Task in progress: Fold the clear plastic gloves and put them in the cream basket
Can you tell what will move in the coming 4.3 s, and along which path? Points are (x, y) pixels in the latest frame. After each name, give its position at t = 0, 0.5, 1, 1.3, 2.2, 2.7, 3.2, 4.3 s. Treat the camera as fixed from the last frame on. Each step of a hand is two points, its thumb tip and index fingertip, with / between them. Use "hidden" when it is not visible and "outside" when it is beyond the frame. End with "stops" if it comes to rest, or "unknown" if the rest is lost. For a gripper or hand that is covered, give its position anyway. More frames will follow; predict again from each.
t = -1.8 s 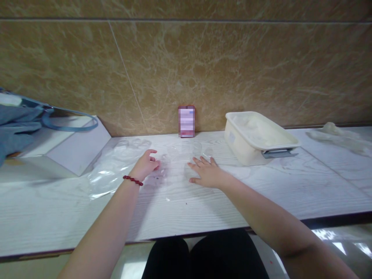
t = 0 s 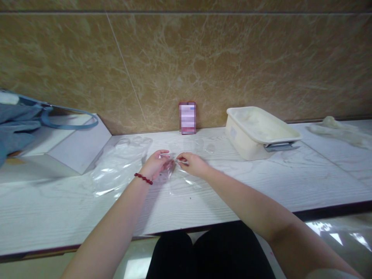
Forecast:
left hand: (172, 158)/(169, 152) (169, 161)/(167, 150) (174, 165)/(173, 141) (176, 166)/(173, 140) (177, 167)/(179, 156) (175, 166)/(177, 161) (173, 168)/(174, 160) (171, 153)/(171, 148)
right hand: (180, 164)/(176, 160) (178, 171)/(172, 167) (180, 162)/(177, 149) (179, 164)/(175, 153) (186, 163)/(181, 165) (184, 163)/(178, 165) (189, 160)/(183, 162) (196, 161)/(186, 164)

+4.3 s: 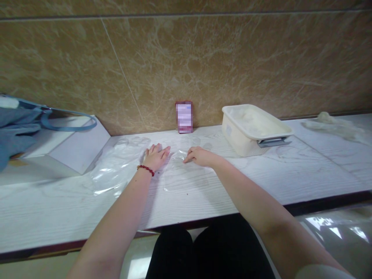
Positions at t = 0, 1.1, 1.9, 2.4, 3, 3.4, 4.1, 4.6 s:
clear plastic glove: (184, 163) (185, 162) (189, 160) (190, 160) (191, 160) (191, 159) (192, 158) (193, 157)
left hand: (169, 152)/(169, 147) (175, 169)/(175, 152) (182, 166)/(181, 152) (182, 164)/(185, 156) (186, 153)/(185, 147) (196, 155)/(194, 148) (195, 152)/(193, 152) (202, 170)/(197, 156)
right hand: (193, 159)/(183, 162) (194, 158)/(184, 162) (209, 149)/(209, 149) (208, 147)/(210, 147) (201, 137)/(201, 137) (201, 137)/(201, 139) (200, 137)/(199, 143) (201, 139)/(199, 144)

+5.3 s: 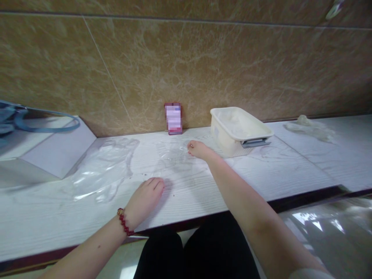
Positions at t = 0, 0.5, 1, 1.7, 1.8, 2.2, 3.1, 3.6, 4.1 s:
clear plastic glove: (178, 163) (177, 164) (176, 165) (176, 165) (176, 164) (174, 154) (174, 150) stops
left hand: (163, 190)/(166, 189) (156, 194)/(158, 192) (155, 186)/(159, 187) (155, 185)/(160, 182) (157, 182)/(159, 182) (158, 154)/(158, 155) (164, 148)/(155, 143) (166, 146)/(165, 147) (154, 148)/(154, 154)
right hand: (189, 147)/(187, 149) (194, 153)/(190, 153) (191, 193)/(187, 176) (190, 170)/(188, 156) (190, 170)/(186, 158) (189, 157)/(190, 160) (188, 150)/(188, 149) (188, 148)/(187, 140) (188, 148)/(188, 142)

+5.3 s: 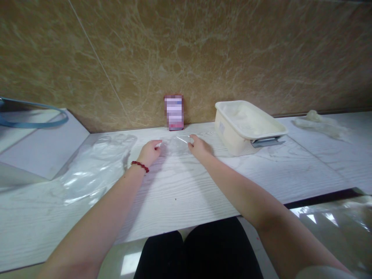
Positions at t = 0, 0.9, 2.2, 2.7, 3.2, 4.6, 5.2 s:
clear plastic glove: (174, 146) (176, 147) (179, 147) (182, 146) (174, 134) (175, 160) (174, 154)
left hand: (158, 148)/(162, 142) (172, 153)/(171, 145) (170, 151)/(166, 141) (180, 156)/(180, 144) (173, 128)/(179, 126) (167, 155)/(167, 145) (172, 159)/(168, 142)
right hand: (189, 143)/(190, 137) (191, 143)/(189, 143) (197, 153)/(191, 149) (192, 148)/(189, 148) (195, 135)/(192, 132) (188, 153)/(188, 150) (180, 155)/(181, 154)

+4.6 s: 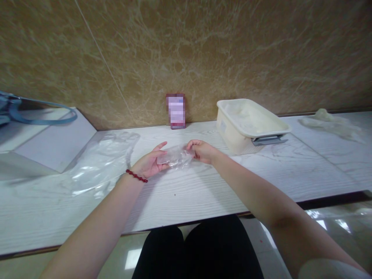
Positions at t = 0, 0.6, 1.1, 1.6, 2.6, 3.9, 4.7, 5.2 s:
clear plastic glove: (176, 157) (175, 151) (171, 140) (172, 141) (173, 142) (175, 157) (176, 153) (174, 154)
left hand: (167, 152)/(168, 143) (172, 156)/(169, 139) (170, 149)/(156, 131) (171, 150)/(158, 132) (173, 150)/(162, 135) (173, 152)/(179, 148) (170, 151)/(173, 144) (162, 144)/(168, 147)
right hand: (188, 150)/(189, 148) (180, 152)/(182, 152) (176, 155)/(178, 154) (177, 152)/(179, 154) (175, 151)/(175, 152) (181, 148)/(183, 150) (181, 149)/(180, 147) (186, 148)/(183, 148)

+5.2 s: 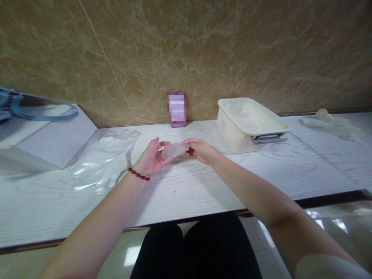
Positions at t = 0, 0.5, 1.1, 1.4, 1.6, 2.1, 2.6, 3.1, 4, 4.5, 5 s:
clear plastic glove: (175, 151) (177, 149) (210, 108) (249, 108) (247, 116) (244, 118) (240, 118) (239, 120) (241, 116) stops
left hand: (163, 141)/(169, 144) (178, 156)/(176, 140) (167, 145)/(167, 140) (169, 147)/(169, 141) (169, 147)/(171, 142) (170, 147)/(172, 144) (171, 147)/(173, 146) (171, 149)/(174, 147) (127, 155)/(131, 153) (106, 178)/(110, 165) (101, 176)/(108, 166)
right hand: (186, 146)/(183, 145) (182, 147)/(183, 138) (217, 108)/(218, 108) (253, 111)/(257, 110) (250, 123)/(253, 123) (253, 122)/(250, 122) (248, 128)/(244, 125) (254, 130)/(242, 131) (202, 135)/(194, 136) (184, 149)/(178, 151) (183, 151)/(177, 153)

